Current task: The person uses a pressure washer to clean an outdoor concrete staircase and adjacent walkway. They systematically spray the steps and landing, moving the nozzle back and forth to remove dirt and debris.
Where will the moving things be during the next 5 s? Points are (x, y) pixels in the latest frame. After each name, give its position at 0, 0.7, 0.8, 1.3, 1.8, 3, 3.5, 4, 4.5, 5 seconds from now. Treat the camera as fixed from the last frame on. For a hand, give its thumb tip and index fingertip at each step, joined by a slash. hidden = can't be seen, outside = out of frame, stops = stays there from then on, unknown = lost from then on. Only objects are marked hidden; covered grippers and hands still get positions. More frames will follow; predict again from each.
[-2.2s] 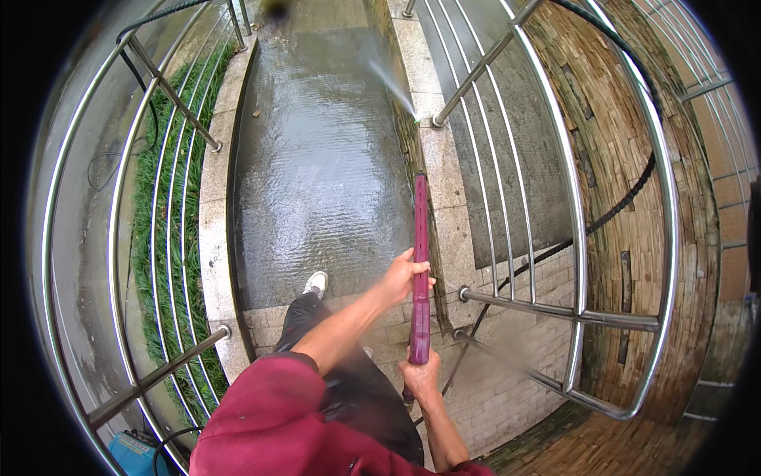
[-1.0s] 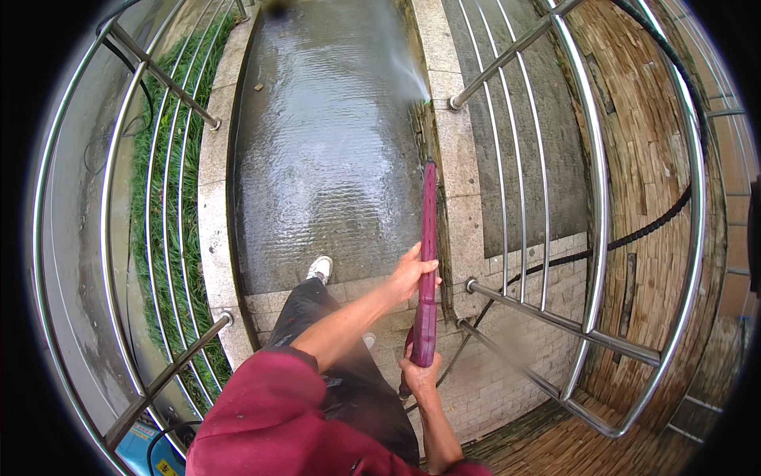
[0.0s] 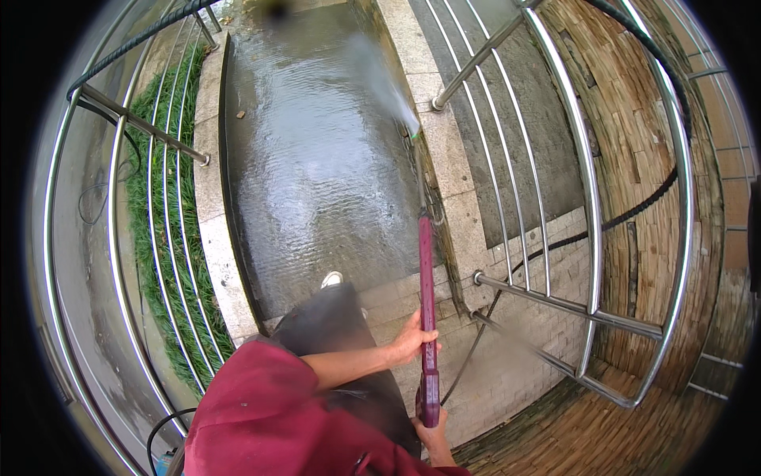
maroon pressure washer spray gun: (427, 297) (427, 317) (417, 323) (424, 339) (421, 351) (414, 344) (422, 352) (422, 310) (408, 228) (396, 206)
left hand: (437, 331)/(430, 306) (436, 325)/(436, 317) (427, 332)/(428, 327) (433, 355)/(433, 349) (430, 365)/(431, 362) (426, 351)/(423, 347) (432, 355)/(430, 353) (434, 314)/(431, 310) (418, 228)/(418, 223) (408, 203)/(406, 201)
right hand: (413, 416)/(419, 408) (416, 435)/(417, 433) (411, 444)/(413, 440) (392, 438)/(401, 431) (385, 419)/(394, 411) (372, 439)/(380, 430) (379, 447)/(386, 438) (396, 436)/(401, 425) (400, 370)/(399, 364) (382, 352)/(385, 339)

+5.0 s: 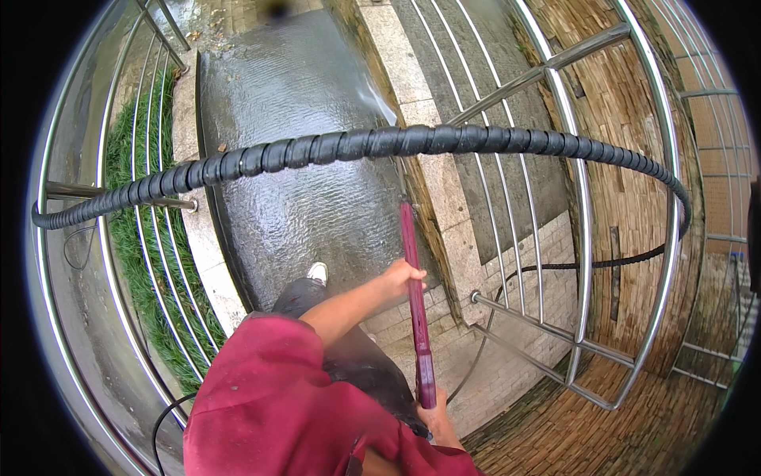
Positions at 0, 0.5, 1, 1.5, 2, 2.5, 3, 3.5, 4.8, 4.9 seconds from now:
maroon pressure washer spray gun: (414, 276) (415, 262) (413, 316) (410, 269) (404, 235) (378, 148) (366, 129) (364, 122) (343, 116) (345, 117)
left hand: (425, 273)/(421, 268) (425, 255)/(422, 252) (422, 309)/(421, 306) (417, 257)/(414, 256) (414, 247)/(410, 243) (388, 150)/(384, 146) (377, 126)/(374, 127) (375, 119)/(371, 121) (357, 125)/(353, 123) (359, 128)/(356, 126)
right hand: (416, 400)/(418, 391) (411, 377)/(411, 374) (418, 420)/(420, 412) (404, 384)/(407, 375) (405, 349)/(410, 342) (379, 253)/(384, 248) (370, 222)/(373, 216) (368, 210)/(370, 205) (354, 196)/(361, 187) (355, 197)/(362, 188)

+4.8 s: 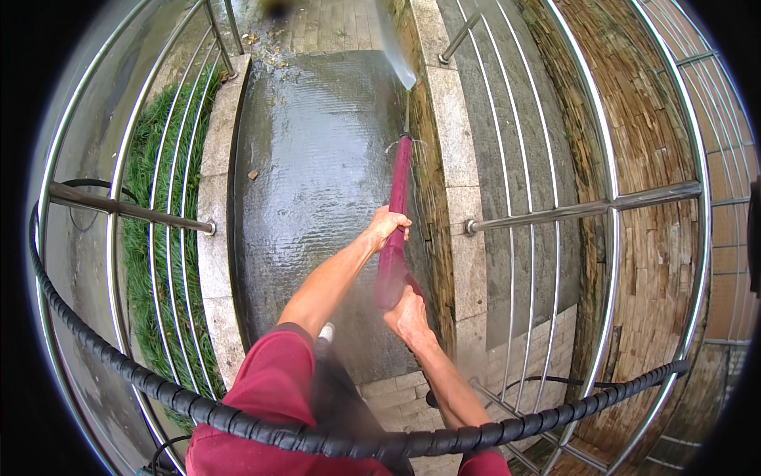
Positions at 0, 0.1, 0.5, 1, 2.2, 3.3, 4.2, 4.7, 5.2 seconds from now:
maroon pressure washer spray gun: (397, 212) (400, 213) (405, 206) (411, 223) (422, 284) (434, 408) (452, 460) (450, 440) (438, 465)
left hand: (409, 223)/(405, 219) (411, 226)/(407, 222) (417, 220)/(413, 216) (422, 232)/(418, 231) (430, 296)/(426, 298) (439, 409)/(435, 407) (461, 460)/(458, 457) (459, 437)/(456, 436) (453, 470)/(454, 468)
right hand: (394, 305)/(401, 294) (395, 306)/(402, 296) (399, 297)/(404, 288) (403, 309)/(404, 303) (408, 374)/(410, 367) (434, 467)/(434, 460) outside outside outside

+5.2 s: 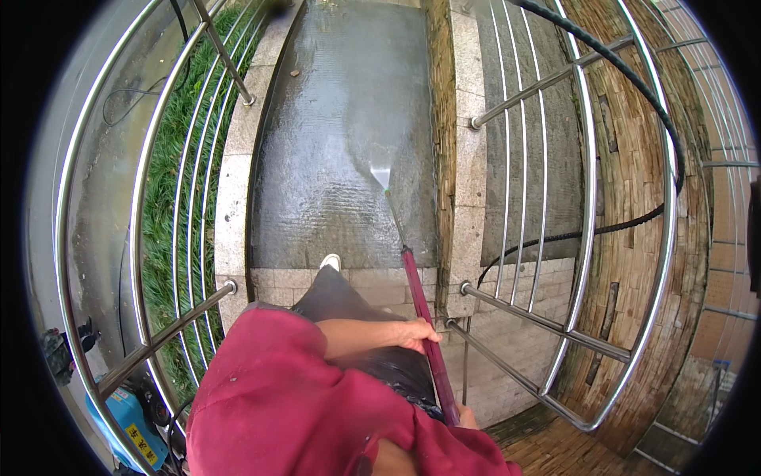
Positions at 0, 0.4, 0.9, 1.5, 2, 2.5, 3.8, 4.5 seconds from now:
maroon pressure washer spray gun: (423, 319) (423, 305) (462, 300) (455, 254) (441, 288) (393, 276) (340, 256) (330, 247)
left hand: (440, 338)/(441, 339) (439, 312)/(438, 313) (476, 318)/(473, 319) (460, 257)/(457, 256) (449, 278)/(446, 282) (404, 264)/(402, 264) (346, 230)/(344, 230) (335, 225)/(333, 226)
right hand: (434, 419)/(441, 405) (443, 388)/(445, 388) (472, 393)/(475, 390) (461, 344)/(466, 338) (455, 392)/(456, 379) (383, 379)/(388, 368) (354, 359)/(358, 346) (351, 348)/(356, 344)

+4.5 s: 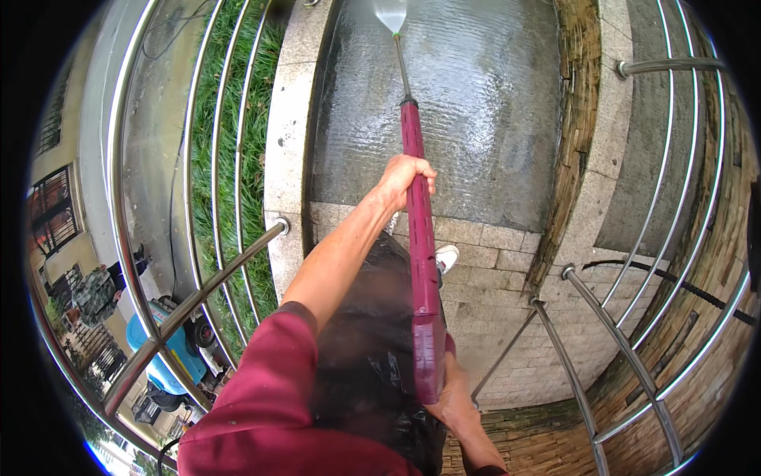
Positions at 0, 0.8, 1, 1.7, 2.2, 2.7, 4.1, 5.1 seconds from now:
maroon pressure washer spray gun: (420, 217) (403, 214) (409, 256) (385, 135) (403, 226) (453, 223) (380, 80) (373, 68)
left hand: (431, 177)/(429, 178) (409, 176)/(407, 175) (419, 233)/(414, 231) (395, 92)/(393, 93) (416, 200)/(411, 197) (470, 206)/(466, 198) (390, 57)/(388, 58) (382, 39)/(381, 38)
right hand: (420, 378)/(430, 371) (426, 379)/(436, 367) (431, 419)/(442, 406) (392, 288)/(410, 281) (411, 384)/(421, 375) (447, 395)/(459, 385) (375, 210)/(400, 211) (371, 156)/(396, 159)

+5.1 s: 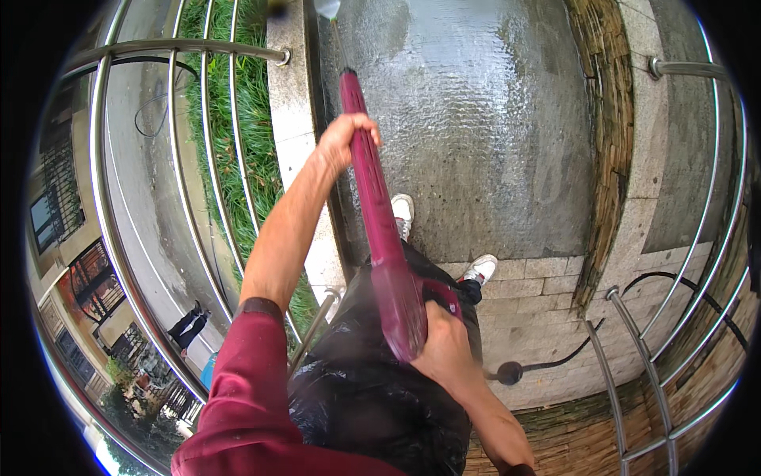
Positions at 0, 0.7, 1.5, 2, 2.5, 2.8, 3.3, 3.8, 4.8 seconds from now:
maroon pressure washer spray gun: (372, 196) (372, 240) (345, 139) (314, 121) (321, 122) (316, 98) (325, 129) (348, 171) (424, 239)
left hand: (373, 126)/(371, 126) (376, 191)/(375, 194) (345, 90)/(359, 98) (321, 71)/(326, 77) (333, 83)/(334, 87) (329, 49)/(326, 55) (339, 93)/(339, 99) (360, 142)/(358, 144) (438, 229)/(433, 218)
right hand: (397, 329)/(422, 320) (398, 377)/(419, 370) (341, 264)/(370, 256) (322, 231)/(352, 217) (318, 238)/(346, 231) (318, 191)/(348, 182) (322, 241)/(347, 234) (355, 303)/(379, 296) (417, 380)/(431, 370)

